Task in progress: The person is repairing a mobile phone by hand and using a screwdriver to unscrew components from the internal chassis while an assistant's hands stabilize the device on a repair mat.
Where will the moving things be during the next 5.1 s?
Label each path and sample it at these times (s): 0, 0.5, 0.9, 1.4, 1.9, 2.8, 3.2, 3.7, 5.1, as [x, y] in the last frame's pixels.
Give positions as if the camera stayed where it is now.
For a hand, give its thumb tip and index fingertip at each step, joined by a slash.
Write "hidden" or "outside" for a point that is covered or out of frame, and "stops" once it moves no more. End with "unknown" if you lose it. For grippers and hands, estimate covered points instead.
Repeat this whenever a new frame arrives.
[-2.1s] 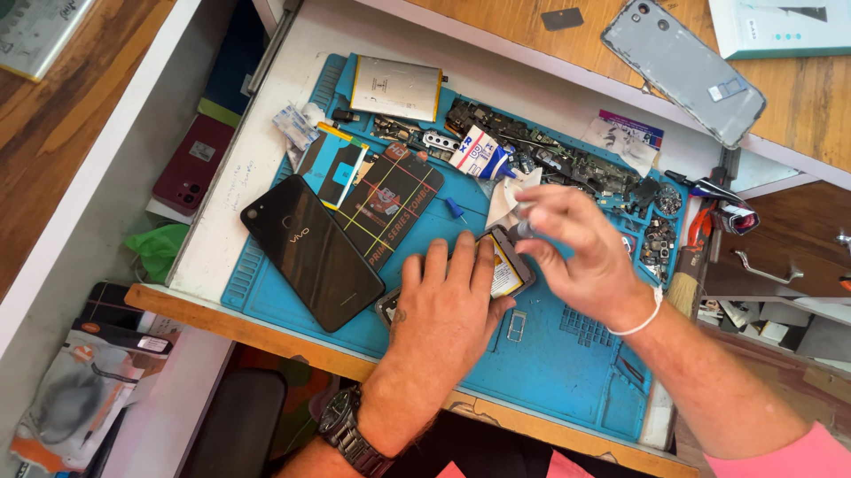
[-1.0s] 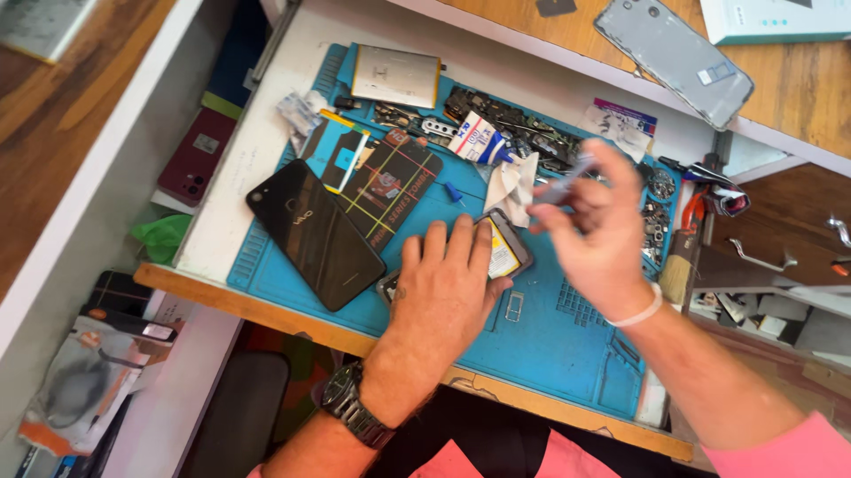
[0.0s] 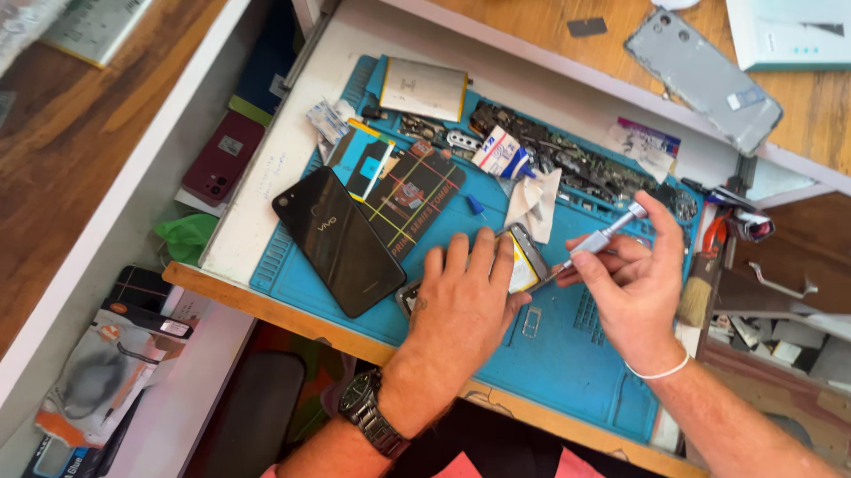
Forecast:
silver precision screwdriver: [596, 242] [564, 201] [565, 200] [564, 213] [543, 222] [542, 227] [535, 230] [541, 224] [553, 229]
left hand: [523, 299]/[507, 240] [522, 300]/[503, 237] [522, 300]/[503, 237] [521, 299]/[502, 237] [519, 299]/[502, 235] [520, 299]/[502, 236] [522, 298]/[503, 236] [519, 298]/[502, 237] [599, 435]/[550, 427]
right hand: [580, 256]/[637, 195] [551, 212]/[596, 158] [551, 211]/[598, 158] [548, 226]/[609, 170] [539, 234]/[565, 192] [535, 244]/[566, 211] [526, 241]/[548, 219] [542, 233]/[570, 198] [544, 240]/[585, 203]

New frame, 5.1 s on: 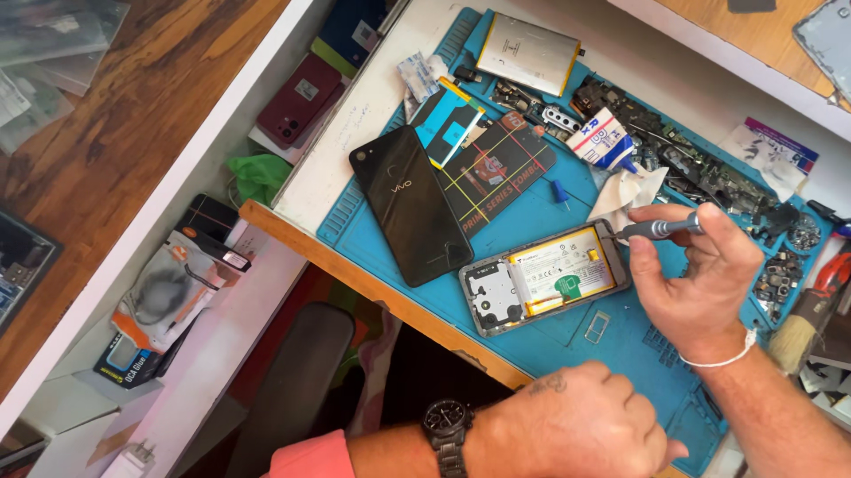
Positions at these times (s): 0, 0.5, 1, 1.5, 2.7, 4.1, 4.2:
opened smartphone with exposed battery: [545, 278] [545, 278] [541, 282] [581, 284] [584, 290] [589, 335] [585, 339]
silver precision screwdriver: [652, 230] [658, 239] [627, 275] [666, 281] [788, 240] [738, 255] [738, 252]
crumpled white tissue: [625, 194] [625, 194] [625, 194] [625, 194] [721, 198] [728, 192] [728, 192]
left hand: [666, 460]/[609, 439] [656, 453]/[613, 431] [655, 456]/[612, 433] [667, 455]/[620, 433] [580, 250]/[626, 259] [575, 252]/[647, 271] [574, 257]/[635, 257]
right hand: [635, 240]/[704, 207] [663, 234]/[662, 194] [610, 310]/[579, 231] [648, 344]/[624, 258] [760, 231]/[793, 204] [730, 273]/[787, 211] [734, 271]/[797, 209]

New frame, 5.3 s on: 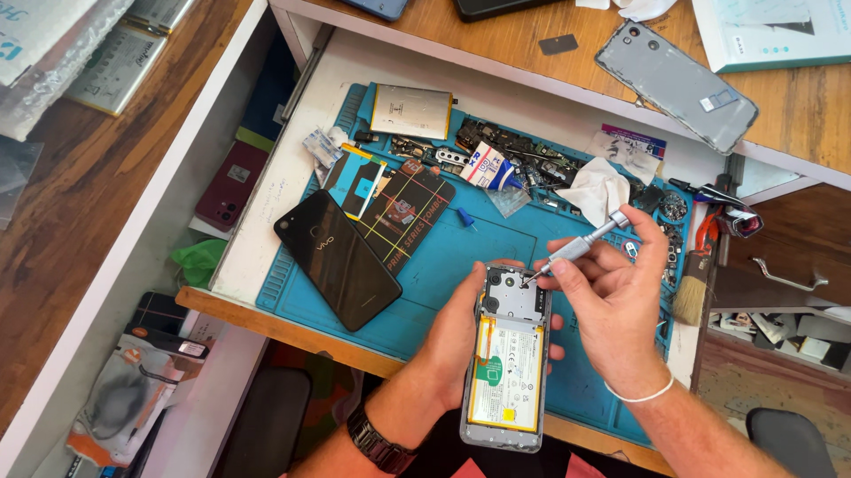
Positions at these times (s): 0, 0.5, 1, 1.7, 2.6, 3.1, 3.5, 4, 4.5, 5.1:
opened smartphone with exposed battery: [507, 358] [506, 360] [507, 361] [502, 359] [500, 367] [499, 370] [495, 370] [499, 372] stops
silver precision screwdriver: [574, 248] [576, 251] [576, 255] [542, 279] [548, 276] [556, 276] [548, 286] [549, 283] [547, 283] [557, 279]
left hand: [479, 264]/[536, 275] [478, 265]/[534, 276] [480, 265]/[538, 277] [476, 263]/[529, 276] [476, 263]/[525, 280] [477, 265]/[526, 283] [474, 263]/[523, 279] [482, 265]/[525, 286] [485, 265]/[523, 285] [481, 267]/[530, 294]
right hand: [560, 266]/[617, 211] [564, 265]/[619, 212] [558, 274]/[623, 219] [554, 290]/[564, 259] [540, 290]/[567, 250] [547, 290]/[596, 238] [543, 308]/[588, 258] [553, 297]/[585, 256] [556, 300]/[572, 266] [541, 295]/[597, 248]

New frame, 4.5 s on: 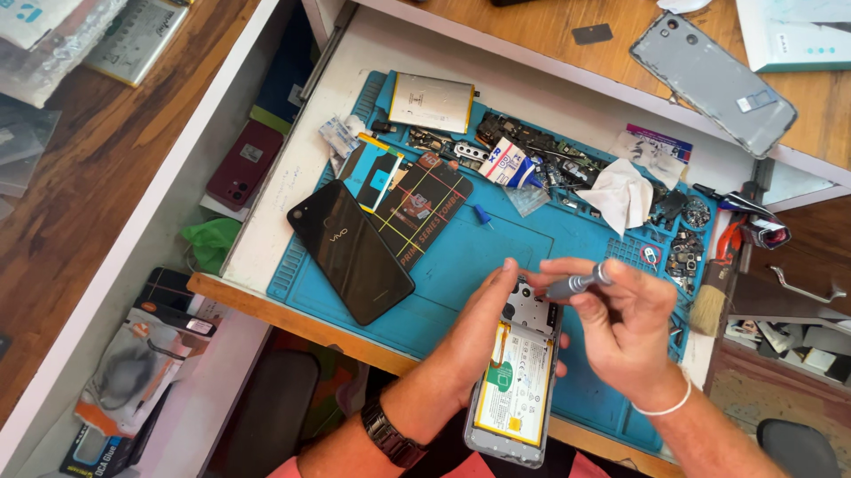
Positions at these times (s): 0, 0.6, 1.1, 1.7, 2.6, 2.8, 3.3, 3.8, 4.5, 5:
opened smartphone with exposed battery: [515, 372] [510, 377] [508, 373] [515, 365] [466, 349] [479, 350] [480, 346] [488, 359] [500, 366] [499, 369]
silver precision screwdriver: [572, 285] [580, 280] [573, 286] [628, 251] [624, 253] [622, 273] [592, 295] [620, 289] [627, 301] [620, 296]
left hand: [504, 261]/[541, 284] [501, 264]/[549, 294] [494, 259]/[543, 289] [487, 260]/[554, 293] [384, 259]/[469, 252] [408, 252]/[499, 271] [412, 252]/[494, 253] [436, 255]/[513, 263] [469, 264]/[536, 273] [471, 265]/[537, 275]
right hand: [579, 302]/[603, 270] [561, 296]/[627, 251] [565, 303]/[613, 258] [605, 267]/[676, 196] [613, 270]/[617, 242] [602, 286]/[657, 243] [564, 312]/[620, 273] [599, 296]/[665, 251] [591, 307]/[696, 271] [589, 309]/[699, 275]

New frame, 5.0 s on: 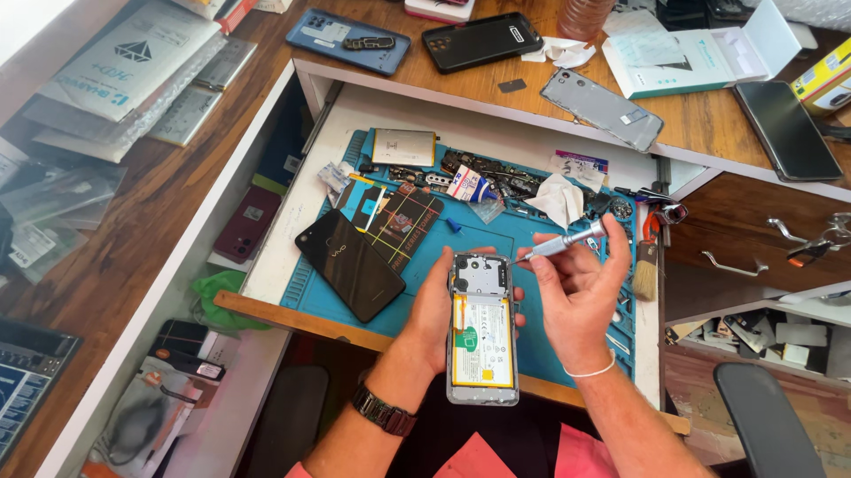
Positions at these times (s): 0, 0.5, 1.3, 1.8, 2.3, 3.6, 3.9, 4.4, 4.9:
silver precision screwdriver: [556, 244] [554, 243] [554, 241] [552, 243] [550, 243] [557, 234] [543, 233] [534, 238] [527, 245]
right hand: [538, 260]/[602, 217] [533, 259]/[597, 213] [538, 253]/[596, 207] [537, 257]/[591, 210] [534, 257]/[590, 210] [544, 239]/[604, 192] [525, 243]/[580, 194] [520, 251]/[572, 200] [519, 262]/[554, 211]

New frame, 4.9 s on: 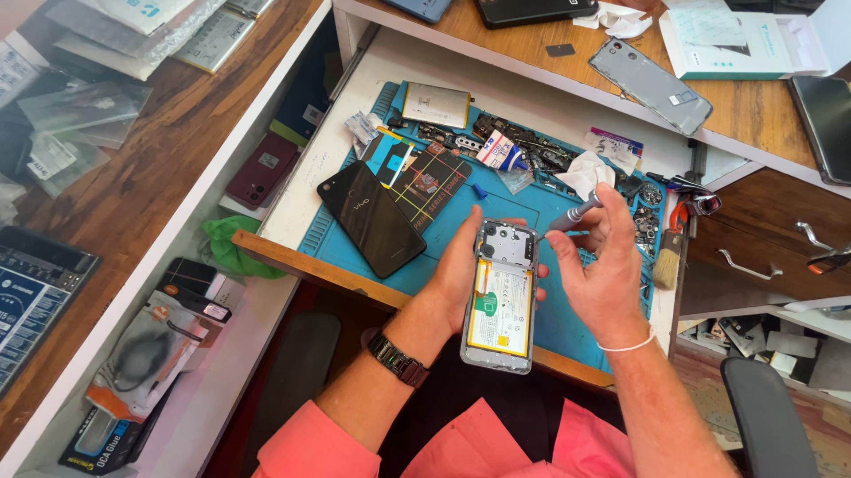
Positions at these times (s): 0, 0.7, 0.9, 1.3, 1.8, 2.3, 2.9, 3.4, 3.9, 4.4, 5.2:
opened smartphone with exposed battery: [500, 296] [503, 299] [501, 299] [499, 300] [497, 301] [498, 319] [499, 323] stops
silver precision screwdriver: [569, 218] [577, 226] [571, 225] [578, 234] [580, 239] [565, 253] [567, 261] [573, 261] [578, 255] [579, 256] [560, 263]
left hand: [475, 206]/[529, 222] [488, 209]/[534, 229] [485, 209]/[533, 226] [490, 208]/[535, 229] [490, 210]/[537, 231] [497, 230]/[520, 248] stops
right hand: [557, 236]/[606, 185] [556, 239]/[603, 204] [567, 237]/[600, 206] [570, 239]/[616, 216] [594, 242]/[630, 218] [579, 256]/[602, 234] [573, 270]/[599, 246] [565, 272]/[619, 246] [574, 262]/[626, 237] [570, 265]/[627, 240] [565, 271]/[595, 249]

